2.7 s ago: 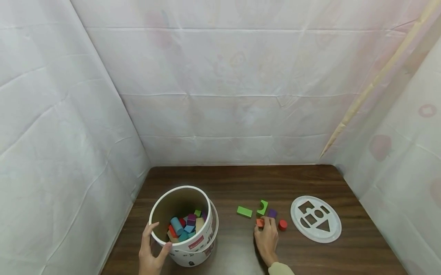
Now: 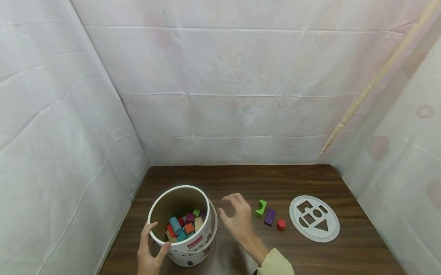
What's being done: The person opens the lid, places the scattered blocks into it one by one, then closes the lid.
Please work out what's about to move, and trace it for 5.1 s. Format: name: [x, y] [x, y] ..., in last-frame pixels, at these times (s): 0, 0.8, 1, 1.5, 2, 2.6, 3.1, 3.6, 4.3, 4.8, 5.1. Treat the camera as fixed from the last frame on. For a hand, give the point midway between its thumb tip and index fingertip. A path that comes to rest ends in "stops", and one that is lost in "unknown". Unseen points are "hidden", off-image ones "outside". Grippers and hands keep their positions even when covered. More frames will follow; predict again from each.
green rectangular block: [242, 211] [242, 211] [242, 211] [243, 212] [242, 212] [244, 213] [239, 203] [228, 200] [202, 208] [199, 217] [198, 219]
right hand: [220, 207] [236, 214] [238, 215] [243, 216] [244, 217] [246, 217] [242, 209] [232, 208] [205, 213] [194, 220] [192, 222]

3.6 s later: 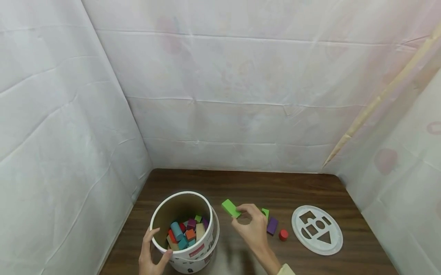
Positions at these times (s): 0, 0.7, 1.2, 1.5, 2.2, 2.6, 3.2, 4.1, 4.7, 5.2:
green rectangular block: [231, 209] [205, 216] [200, 224] [199, 227] stops
green arch block: [265, 214] [265, 214] [265, 214] [265, 214] [265, 214] [265, 214] [265, 214] [265, 216] [257, 215] [251, 204]
right hand: [235, 217] [207, 222] [196, 228] [193, 230] [225, 211] [241, 212] [258, 218] [263, 222] [256, 218] [251, 209]

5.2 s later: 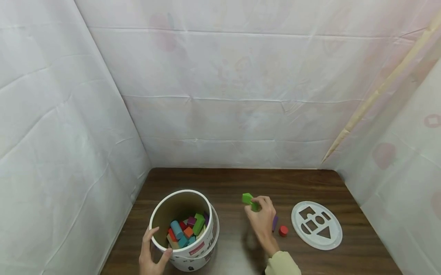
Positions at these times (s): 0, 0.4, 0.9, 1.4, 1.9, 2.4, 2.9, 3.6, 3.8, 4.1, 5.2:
green arch block: [251, 202] [236, 198] [205, 210] [192, 238] stops
purple rectangular block: [276, 222] [276, 222] [276, 222] [276, 222] [276, 222] [276, 222] [276, 222] [272, 220] [270, 220] [263, 221] [206, 208]
right hand: [251, 207] [239, 204] [207, 217] [201, 226] [227, 215] [251, 218] [260, 225] [268, 223] [268, 224] [263, 222] [206, 215]

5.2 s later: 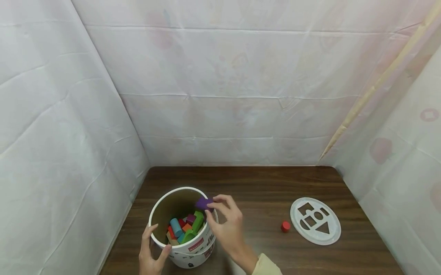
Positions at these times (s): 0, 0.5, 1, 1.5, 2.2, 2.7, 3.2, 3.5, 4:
purple rectangular block: [205, 204] [200, 221] [186, 222] stops
short red cylinder block: [285, 226] [285, 226] [285, 226] [285, 226] [286, 226] [284, 224] [270, 205] [250, 198] [209, 203]
right hand: [206, 211] [198, 220] [228, 211] [261, 213] [285, 225] [284, 227] [269, 208] [249, 200] [206, 207]

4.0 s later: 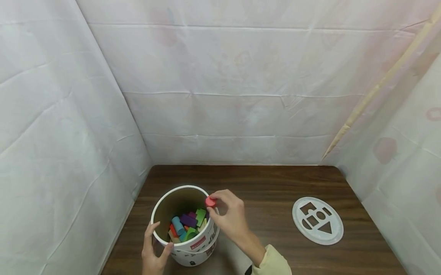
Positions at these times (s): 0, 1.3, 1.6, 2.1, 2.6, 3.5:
short red cylinder block: [211, 202] [186, 228] stops
white shape-sorter lid: [318, 221] [318, 221] [318, 221] [320, 221] [320, 225] [252, 186]
right hand: [208, 205] [269, 213] [301, 225] [333, 246] [337, 247] [257, 208]

